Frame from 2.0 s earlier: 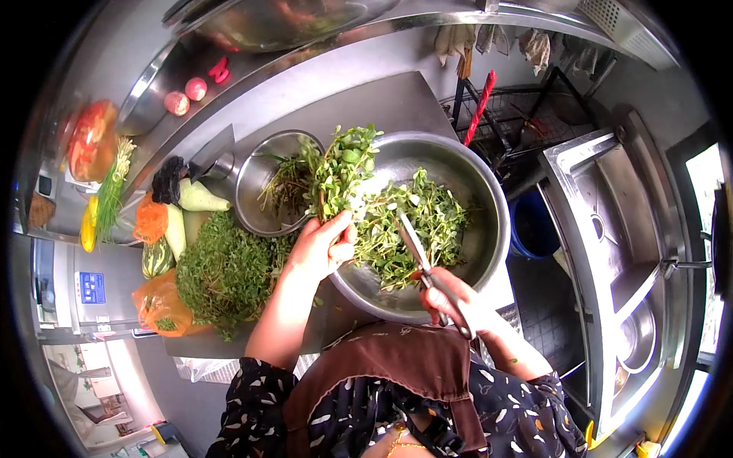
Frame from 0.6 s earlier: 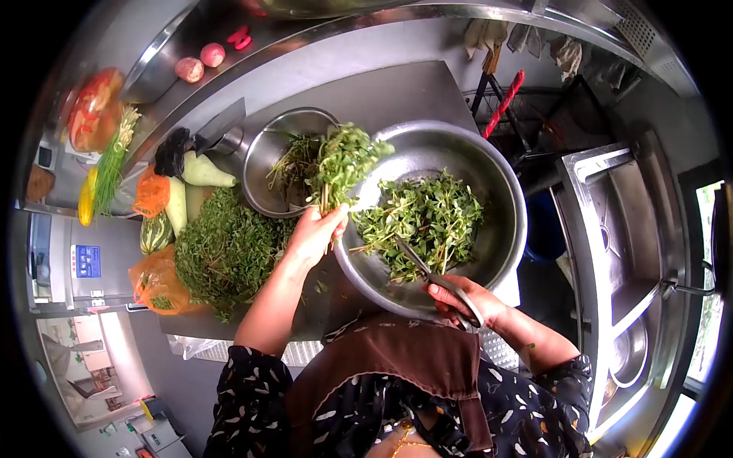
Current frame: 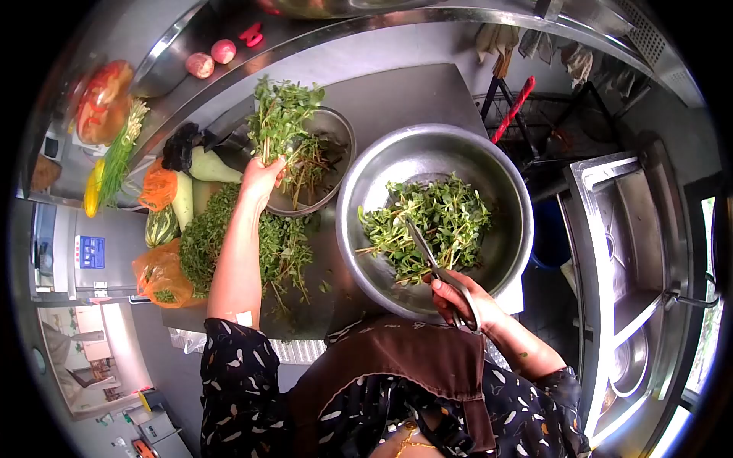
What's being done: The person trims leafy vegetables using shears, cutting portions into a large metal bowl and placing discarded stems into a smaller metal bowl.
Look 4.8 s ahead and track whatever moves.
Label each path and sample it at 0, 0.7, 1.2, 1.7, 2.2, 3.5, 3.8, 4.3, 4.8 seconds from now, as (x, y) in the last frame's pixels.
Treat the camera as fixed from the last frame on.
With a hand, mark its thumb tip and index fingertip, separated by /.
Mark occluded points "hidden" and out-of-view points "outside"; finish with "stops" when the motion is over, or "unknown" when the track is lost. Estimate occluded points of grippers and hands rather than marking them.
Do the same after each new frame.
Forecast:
metal shears: (439, 275) (435, 273) (410, 273) (324, 211) (315, 205) (449, 284) (437, 282) (438, 277) (445, 279)
bunch of leafy greens: (278, 124) (291, 126) (284, 127) (283, 135) (281, 130) (404, 196) (397, 184) (403, 190) (394, 195)
left hand: (284, 158)/(286, 161) (294, 153)/(288, 163) (285, 154)/(287, 161) (283, 159)/(287, 158) (285, 158)/(292, 156) (373, 233)/(372, 221) (380, 223)/(383, 217) (389, 232)/(391, 224) (378, 219)/(377, 221)
right hand: (434, 281)/(428, 288) (428, 283)/(420, 285) (402, 287)/(397, 286) (318, 213)/(316, 232) (306, 198)/(304, 220) (452, 290)/(434, 294) (436, 290)/(419, 293) (434, 284)/(420, 291) (446, 284)/(427, 291)

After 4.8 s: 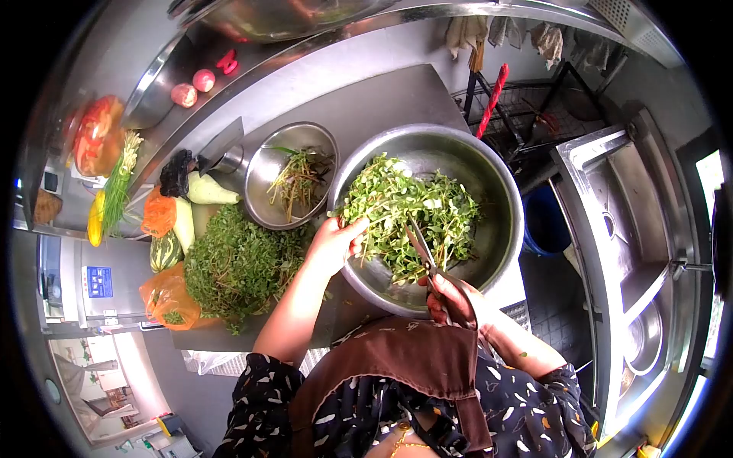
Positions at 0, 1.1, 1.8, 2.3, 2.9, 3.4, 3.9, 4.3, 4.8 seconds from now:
metal shears: (434, 273) (435, 232) (325, 158) (435, 270) (431, 276) (439, 270) (432, 282) (425, 279) (428, 271)
bunch of leafy greens: (378, 197) (394, 202) (357, 228) (375, 193) (387, 183) (388, 192) (384, 200) (382, 207) (381, 207)
left hand: (365, 222)/(364, 225) (382, 238)/(387, 231) (367, 242)/(374, 245) (363, 223)/(362, 231) (381, 236)/(377, 228) (369, 222)/(372, 227) (373, 232)/(381, 222) (379, 238)/(382, 231) (380, 235)/(377, 236)
right hand: (434, 277)/(419, 287) (406, 249)/(416, 232) (312, 189)/(316, 159) (432, 284)/(422, 276) (425, 291)/(418, 282) (428, 283)/(424, 280) (430, 292)/(419, 294) (420, 287)/(412, 294) (420, 278)/(414, 285)

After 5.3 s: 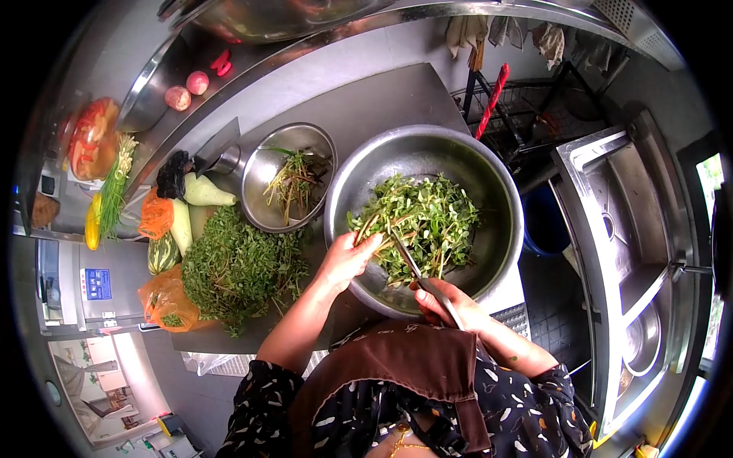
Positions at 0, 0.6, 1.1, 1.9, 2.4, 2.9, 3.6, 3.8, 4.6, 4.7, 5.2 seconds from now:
metal shears: (423, 282) (436, 277) (423, 290) (420, 288) (419, 283) (422, 278) (445, 268) (440, 273) (445, 277) (438, 287) (426, 281)
bunch of leafy greens: (379, 214) (381, 225) (385, 223) (368, 193) (371, 200) (377, 202) (389, 205) (394, 203) (382, 221) (379, 222) (379, 230)
left hand: (378, 236)/(374, 244) (365, 237)/(365, 243) (375, 245)/(370, 257) (355, 208)/(363, 223) (363, 211)/(368, 228) (362, 216)/(370, 230) (372, 247)/(371, 236) (366, 250)/(365, 233) (366, 249)/(361, 234) (364, 247)/(359, 233) (360, 241)/(360, 236)
right hand: (415, 295)/(409, 293) (432, 288)/(420, 287) (414, 305)/(411, 296) (419, 298)/(405, 300) (406, 299)/(413, 290) (414, 287)/(406, 288) (442, 275)/(429, 274) (432, 288)/(425, 277) (437, 297)/(433, 288) (432, 307)/(427, 290) (416, 300)/(419, 287)

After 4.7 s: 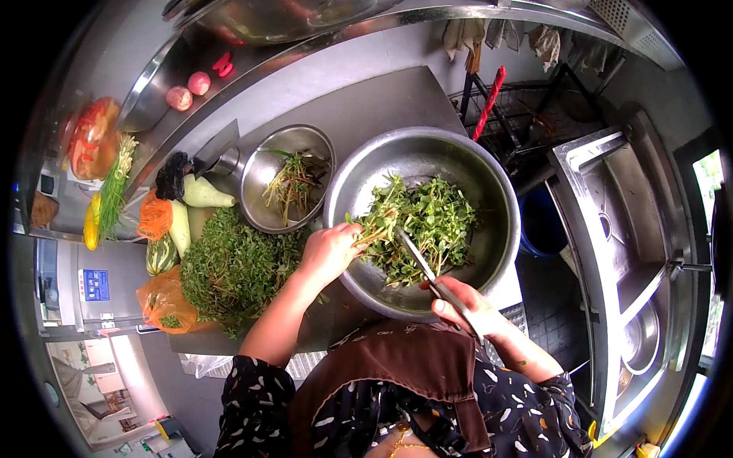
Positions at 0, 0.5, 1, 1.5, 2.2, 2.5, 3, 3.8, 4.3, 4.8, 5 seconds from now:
metal shears: (436, 285) (425, 280) (434, 269) (438, 268) (429, 287) (414, 276) (426, 266) (469, 245) (490, 255) (487, 260) (486, 261)
bunch of leafy greens: (378, 222) (377, 230) (383, 232) (367, 220) (348, 203) (368, 219) (347, 208) (292, 173) hidden hidden hidden
leafy sprig: hidden hidden hidden hidden hidden hidden hidden hidden (410, 243) (382, 197) hidden
left hand: (362, 247)/(358, 232) (359, 240)/(358, 236) (365, 244)/(363, 239) (357, 220)/(364, 236) (337, 207)/(351, 228) (355, 217)/(365, 238) (349, 222)/(351, 228) (296, 183)/(293, 179) (423, 258)/(401, 259) (383, 212)/(374, 206) (444, 277)/(417, 276)
right hand: (431, 304)/(425, 288) (414, 298)/(418, 286) (422, 286)/(424, 278) (443, 276)/(420, 277) (436, 298)/(412, 300) (410, 290)/(399, 283) (422, 275)/(411, 278) (468, 254)/(454, 255) (489, 265)/(473, 261) (479, 278)/(469, 268) (479, 276)/(469, 267)

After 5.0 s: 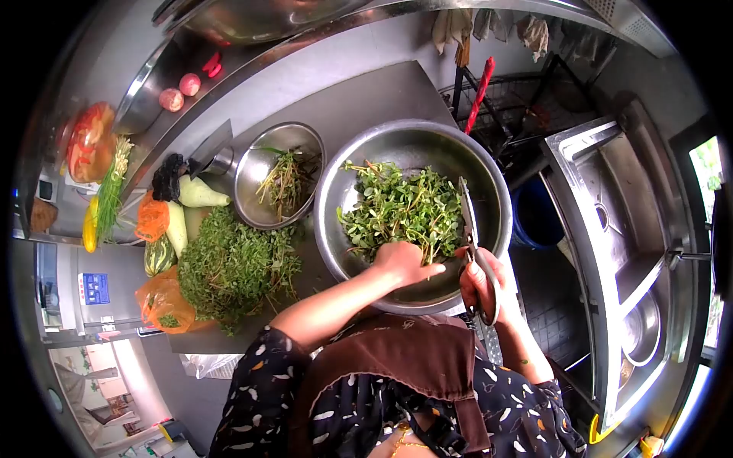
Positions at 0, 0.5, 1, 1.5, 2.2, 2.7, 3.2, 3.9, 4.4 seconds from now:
metal shears: (474, 248) (468, 254) (434, 282) (431, 277) (419, 278) (417, 274) (416, 267) (452, 254) (451, 267)
branched leafy sprig: (421, 246) (391, 215) (399, 205) (398, 218) (368, 208) (365, 216) (359, 229) hidden hidden
leafy sprig: hidden hidden hidden hidden hidden hidden hidden (406, 247) (390, 202)
left hand: (436, 268)/(409, 268) (366, 216)/(360, 205) (374, 219)/(370, 214) (381, 230)/(376, 228) (324, 208)/(335, 218) (329, 216)/(340, 227) (323, 226)/(333, 239) (410, 261)/(398, 258) (375, 215)/(378, 218)
right hand: (467, 263)/(458, 256) (460, 269)/(454, 260) (428, 295)/(420, 291) (424, 288)/(417, 293) (420, 288)/(405, 289) (416, 286)/(404, 288) (409, 273)/(404, 283) (450, 261)/(436, 264) (449, 274)/(437, 276)

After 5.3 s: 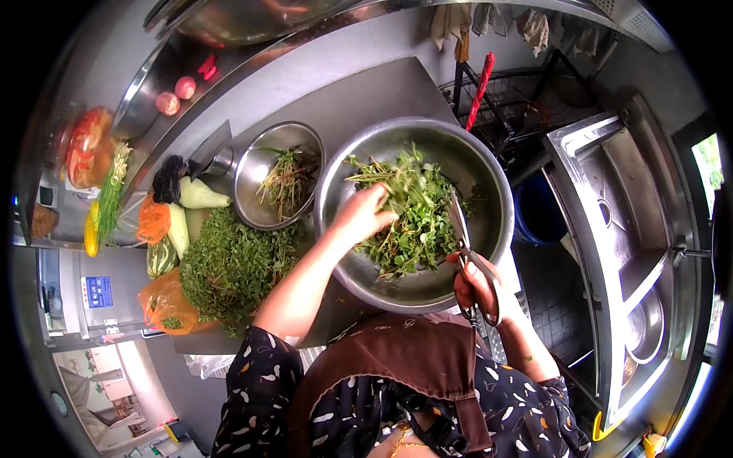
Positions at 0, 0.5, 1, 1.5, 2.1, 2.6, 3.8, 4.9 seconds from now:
metal shears: (467, 253) (467, 251) (460, 254) (453, 259) (445, 262) (434, 269) (461, 254) (479, 249)
long leafy sprig: hidden hidden hidden (388, 200) (403, 174) (407, 184) hidden hidden
left hand: (397, 219)/(388, 194) (380, 201)/(381, 194) (363, 235)/(370, 229) (358, 217)/(363, 203) (362, 189)/(364, 194) (375, 219)/(377, 221) (389, 229)/(396, 189) (371, 176)/(370, 154)
right hand: (468, 260)/(449, 261) (466, 260)/(448, 259) (458, 265)/(444, 263) (450, 272)/(435, 267) (442, 274)/(428, 270) (428, 280)/(419, 282) (457, 264)/(444, 267) (476, 257)/(462, 257)

